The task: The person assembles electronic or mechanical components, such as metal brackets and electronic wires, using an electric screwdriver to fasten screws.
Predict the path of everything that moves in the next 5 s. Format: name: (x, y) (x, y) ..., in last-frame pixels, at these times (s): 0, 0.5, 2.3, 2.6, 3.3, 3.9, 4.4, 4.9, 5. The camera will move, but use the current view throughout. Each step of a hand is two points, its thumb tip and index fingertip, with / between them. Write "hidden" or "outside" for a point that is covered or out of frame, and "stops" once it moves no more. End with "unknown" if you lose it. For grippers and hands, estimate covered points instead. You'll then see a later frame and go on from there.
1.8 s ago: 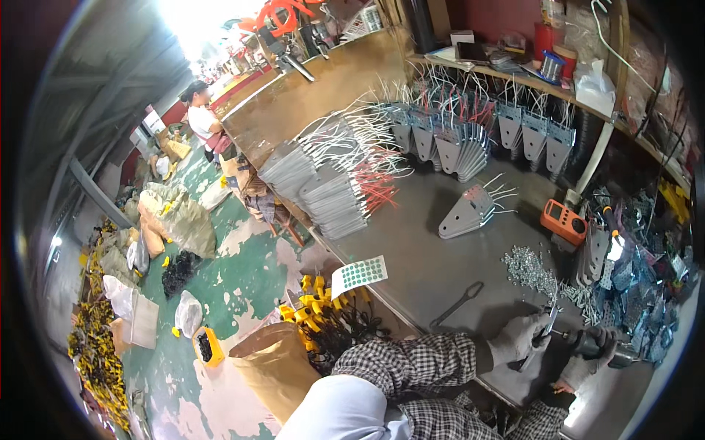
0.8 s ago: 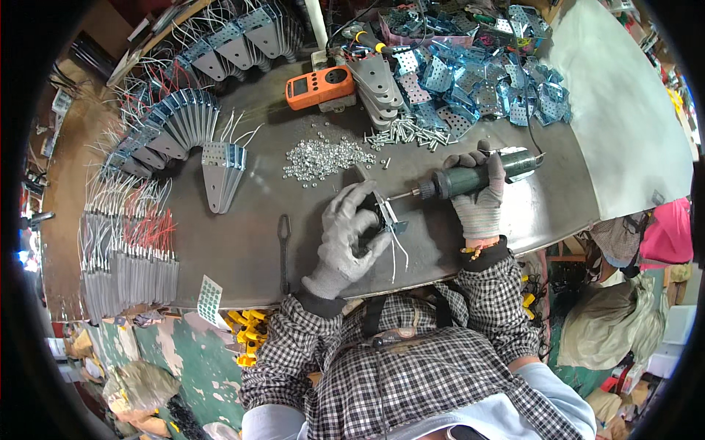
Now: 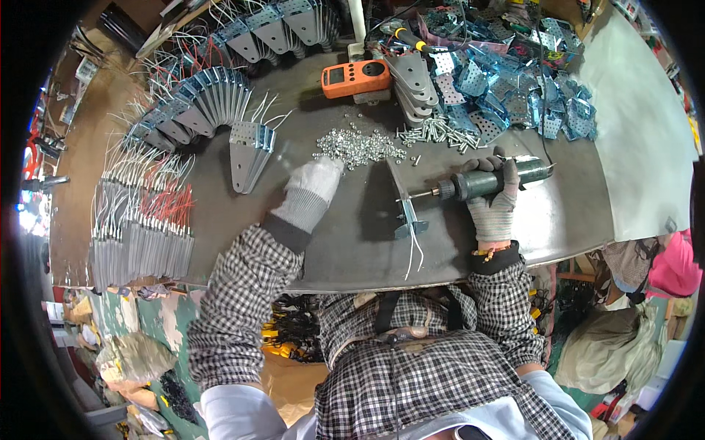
dark green electric screwdriver: (490, 179) (490, 179) (525, 112) (555, 135) (552, 177) stops
gray wired plate with blue brackets: (404, 202) (401, 201) (411, 209) (425, 230) (246, 150) (238, 158) stops
gray tapered plate with white wires: hidden hidden hidden hidden hidden hidden hidden (375, 195) (396, 194)
left hand: (328, 173)/(329, 176) (383, 201)/(385, 192) (373, 226)/(398, 204) (404, 210)/(429, 181) (261, 167)/(225, 147) (155, 215)/(125, 219) (119, 229)/(117, 228) (357, 176)/(381, 166) (383, 177)/(405, 169)
right hand: (510, 164)/(498, 149) (508, 163)/(496, 149) (524, 147)/(474, 105) (546, 156)/(557, 146) (505, 176)/(512, 156) (506, 166)/(511, 146) (510, 110)/(514, 91) (521, 86)/(521, 79) (526, 88)/(524, 81)

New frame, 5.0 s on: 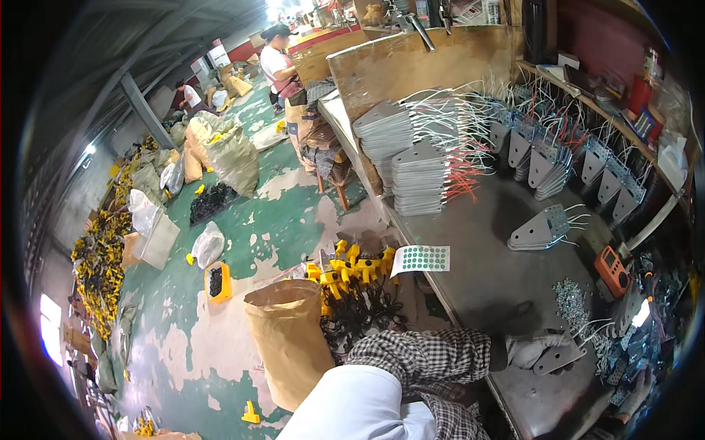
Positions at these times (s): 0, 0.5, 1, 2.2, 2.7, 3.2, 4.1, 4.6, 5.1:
gray tapered plate with white wires: (559, 356) (552, 359) (546, 361) (546, 349) (540, 339) (549, 352) (554, 363) (548, 376) (571, 383)
blue perforated metal bracket: hidden hidden (595, 397) (560, 336) (555, 322) (563, 338) (573, 348) (576, 353) (590, 368)
left hand: (568, 341)/(576, 349) (547, 354)/(560, 358) (554, 349)/(561, 356) (556, 342)/(556, 346) (548, 325)/(552, 329) (557, 343)/(556, 346) (565, 347)/(564, 358) (560, 362)/(561, 364) (568, 388)/(574, 386)
right hand: (643, 372)/(647, 367) (628, 401)/(631, 389) (601, 403)/(606, 400) (575, 362)/(580, 355) (560, 371)/(564, 361) (572, 360)/(575, 356) (586, 380)/(595, 366) (577, 365)/(583, 359) (569, 388)/(587, 369)

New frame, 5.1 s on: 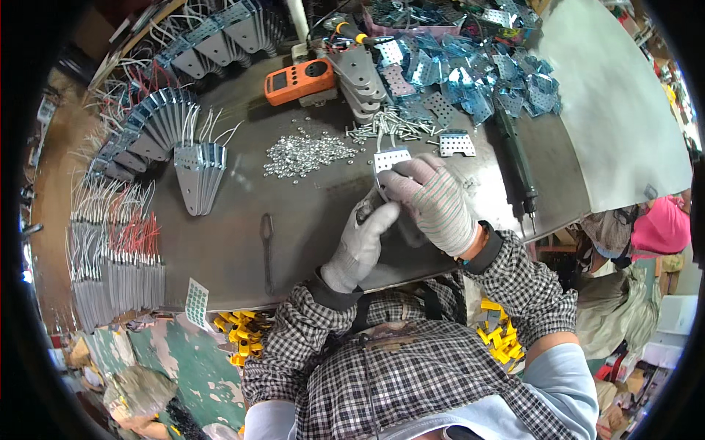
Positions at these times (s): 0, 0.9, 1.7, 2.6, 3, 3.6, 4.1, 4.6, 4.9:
dark green electric screwdriver: (515, 157) (515, 157) (515, 157) (515, 157) (515, 157) (524, 140) (466, 165) (457, 165) (458, 167)
gray tapered plate with white wires: (394, 198) (413, 188) (371, 194) (368, 198) (366, 199) (366, 210) stops
blue perforated metal bracket: (391, 163) (409, 158) (367, 177) (362, 177) stops
blue perforated metal bracket: (456, 144) (388, 170) (357, 178) (353, 178) stops
left hand: (397, 207)/(407, 189) (381, 162)/(376, 154) (353, 167)/(347, 163) (311, 185)/(315, 186) (354, 199)/(348, 186) (354, 198)/(357, 183) (351, 200)/(354, 186) (345, 206)/(337, 185) (318, 197)/(331, 179)
right hand: (402, 200)/(385, 174) (424, 211)/(412, 157) (374, 227)/(375, 173) (368, 229)/(368, 178) (370, 230)/(370, 177) (518, 156)/(527, 140) (479, 146)/(472, 134) (471, 144)/(465, 139) (472, 147)/(465, 141)

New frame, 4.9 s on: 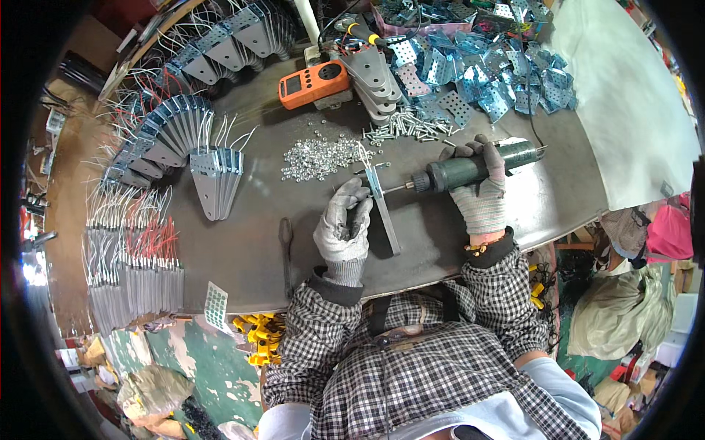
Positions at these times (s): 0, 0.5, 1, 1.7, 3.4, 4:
blue perforated metal bracket: (376, 179) (376, 180) (384, 201) (396, 230) stops
blue perforated metal bracket: (367, 178) (367, 180) (375, 202) (385, 232) stops
left hand: (336, 201)/(349, 182) (388, 203)/(367, 191) (351, 176)/(359, 179) (378, 248)/(373, 244) (276, 176)/(278, 173) (368, 218)/(368, 207)
right hand: (490, 146)/(483, 140) (489, 146)/(479, 136) (491, 144)/(472, 122) (506, 159)/(488, 139) (494, 158)/(481, 144) (494, 157)/(479, 144)

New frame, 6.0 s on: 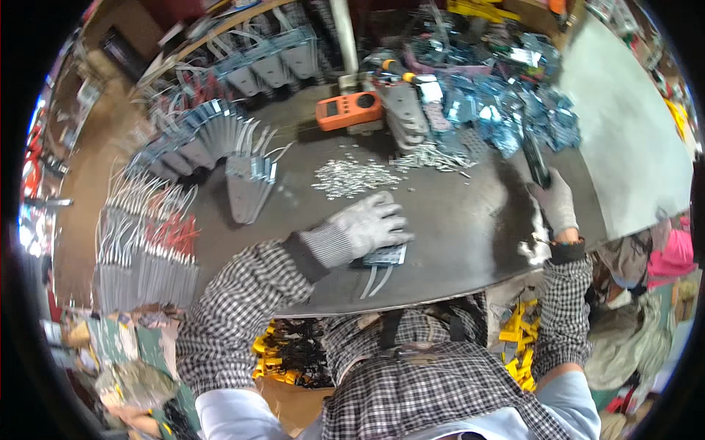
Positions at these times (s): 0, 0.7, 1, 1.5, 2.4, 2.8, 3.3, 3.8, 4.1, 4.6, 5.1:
dark green electric screwdriver: (536, 159) (536, 188) stops
gray tapered plate with white wires: (381, 244) (237, 183) (231, 184) stops
gray tapered plate with white wires: hidden hidden hidden hidden (150, 273) (260, 233) (413, 244) (402, 246) (402, 238) (409, 235) (409, 232)
blue perforated metal bracket: hidden hidden hidden hidden hidden (484, 139) (429, 211) (405, 224) (402, 214) (409, 202) (410, 203)
left hand: (361, 207)/(378, 191) (260, 190)/(218, 175) (253, 198)/(215, 179) (167, 242)/(142, 240) (145, 259)/(135, 252) (240, 232)/(250, 202) (414, 243)/(416, 227) (377, 217)/(413, 222) (392, 217)/(412, 224) (391, 213)/(414, 219) (393, 217)/(408, 218)
right hand: (533, 181)/(541, 172) (484, 194)/(486, 176) (481, 196)/(483, 177) (484, 196)/(485, 179) (507, 169)/(506, 151) (485, 145)/(481, 132) (445, 203)/(425, 181) (475, 168)/(468, 156) (468, 172)/(465, 170) (437, 203)/(436, 196) (441, 213)/(440, 203)

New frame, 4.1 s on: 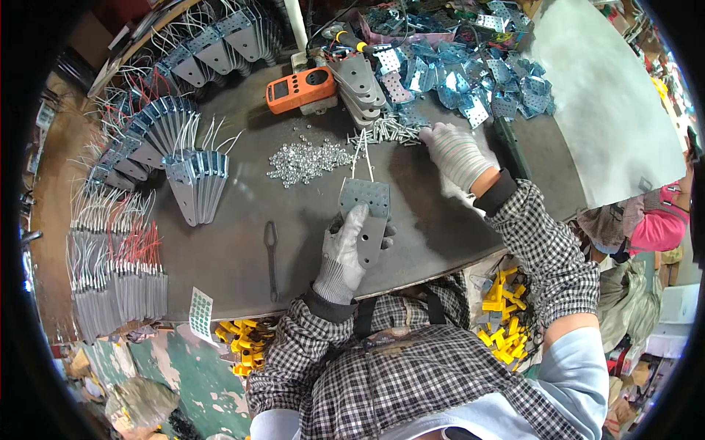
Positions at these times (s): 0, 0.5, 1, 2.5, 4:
gray tapered plate with white wires: (367, 223) (375, 218) (373, 216) (447, 171) (398, 210)
blue perforated metal bracket: (365, 197) (371, 183) (373, 184) (440, 143) hidden
left hand: (353, 202)/(377, 206) (352, 197)/(378, 200) (355, 201)/(372, 200) (434, 172)/(429, 169) (357, 178)/(349, 166)
right hand: (435, 145)/(432, 143) (401, 183)/(400, 175) (407, 193)/(405, 182) (449, 194)/(452, 145) (408, 223)/(389, 169)

